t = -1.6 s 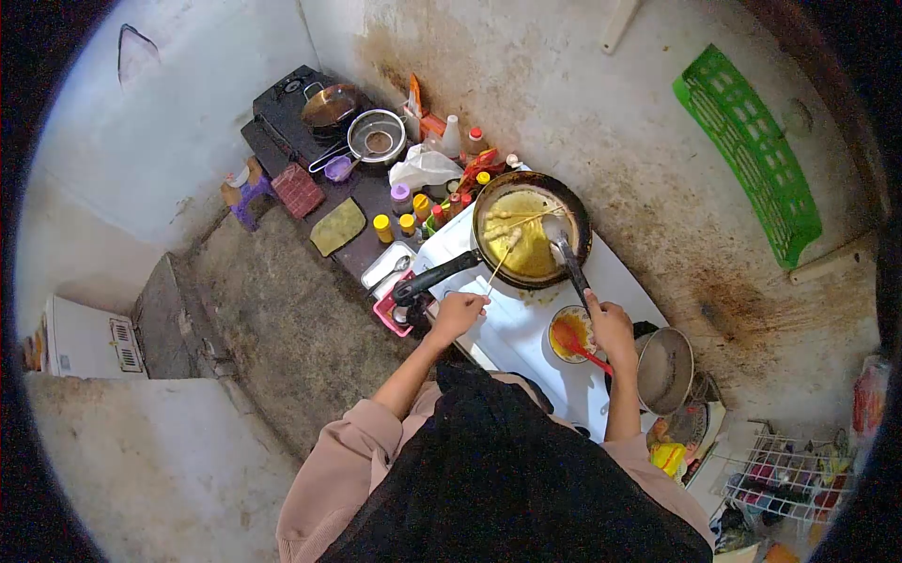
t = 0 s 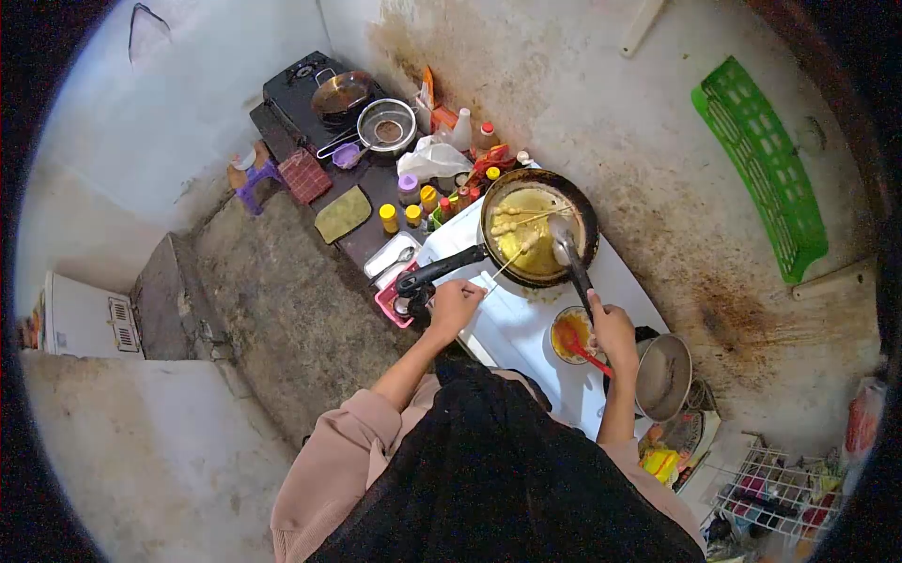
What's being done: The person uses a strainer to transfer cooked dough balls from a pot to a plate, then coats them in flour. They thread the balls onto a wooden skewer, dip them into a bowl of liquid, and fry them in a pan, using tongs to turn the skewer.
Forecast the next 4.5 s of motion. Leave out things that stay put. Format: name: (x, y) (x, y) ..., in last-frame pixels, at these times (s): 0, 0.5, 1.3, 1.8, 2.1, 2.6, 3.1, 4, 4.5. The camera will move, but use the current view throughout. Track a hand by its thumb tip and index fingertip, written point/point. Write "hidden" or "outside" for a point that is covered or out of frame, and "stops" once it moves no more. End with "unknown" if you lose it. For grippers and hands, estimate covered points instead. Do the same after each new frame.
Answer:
right hand: (592, 295)/(594, 323) (588, 295)/(590, 327) (588, 298)/(592, 330) (594, 292)/(596, 325) (592, 292)/(594, 327) (599, 287)/(603, 327) (596, 284)/(601, 322) (602, 276)/(605, 318) (603, 286)/(609, 330)

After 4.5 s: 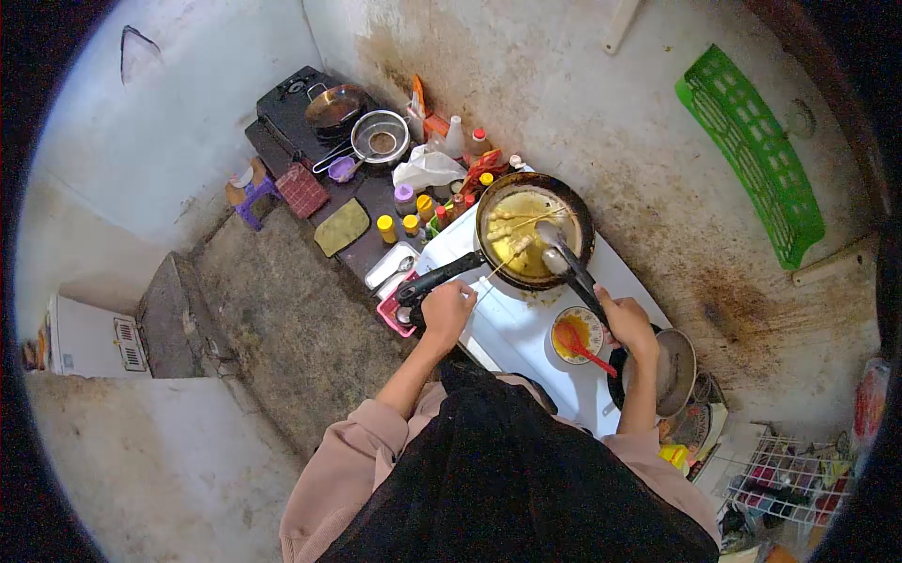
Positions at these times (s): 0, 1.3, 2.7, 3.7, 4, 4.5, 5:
metal tongs with black handles: (574, 267) (571, 256) (571, 246) (583, 251) (581, 244) (564, 244) (576, 248)
left hand: (474, 296)/(467, 296) (474, 295)/(466, 296) (474, 292)/(470, 303) (463, 297)/(469, 309) (464, 300)/(468, 316) stops
right hand: (599, 286)/(608, 328) (601, 276)/(606, 318) (601, 262)/(619, 297) (603, 273)/(618, 281) (599, 269)/(617, 272) (584, 272)/(602, 271) (593, 278)/(611, 279)

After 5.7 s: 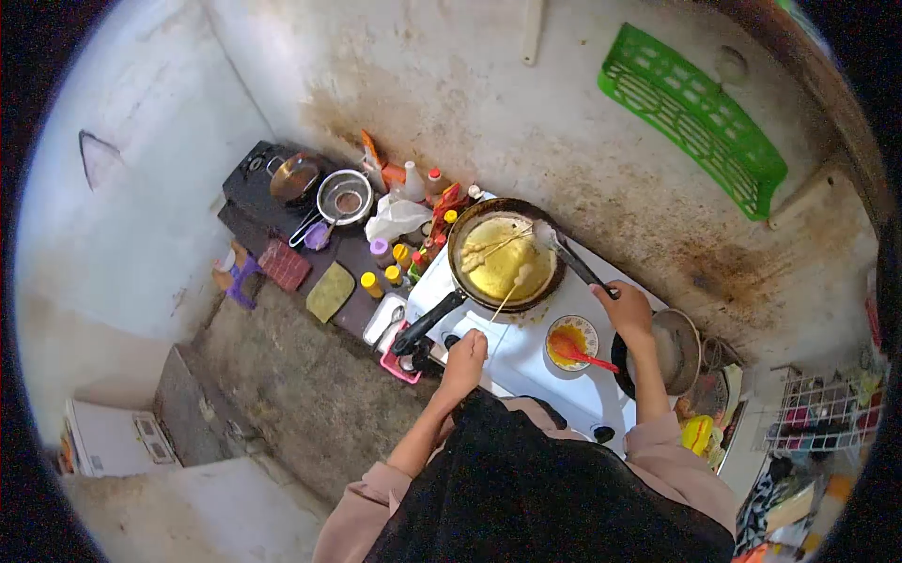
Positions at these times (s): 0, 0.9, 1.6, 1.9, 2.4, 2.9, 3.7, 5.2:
metal tongs with black handles: (572, 259) (558, 299) (672, 485) (733, 473) (712, 449) (729, 445) (714, 449) (714, 449)
wooden skewer with dough balls: (509, 296) (504, 294) (537, 332) (536, 326) (554, 309) (535, 305) (492, 300) (524, 331)
left hand: (481, 335)/(482, 352) (476, 320)/(481, 335) (496, 356)/(496, 370) (513, 347)/(516, 361) (523, 352)/(530, 362) (519, 356)/(527, 362) (449, 340)/(450, 352) (509, 359)/(499, 364)
right hand: (592, 289)/(608, 292) (570, 340)/(583, 350) (660, 527)/(644, 498) (715, 502)/(701, 508) (700, 449)/(715, 462) (732, 441)/(743, 441) (582, 375)/(586, 371) (608, 358)/(598, 357)

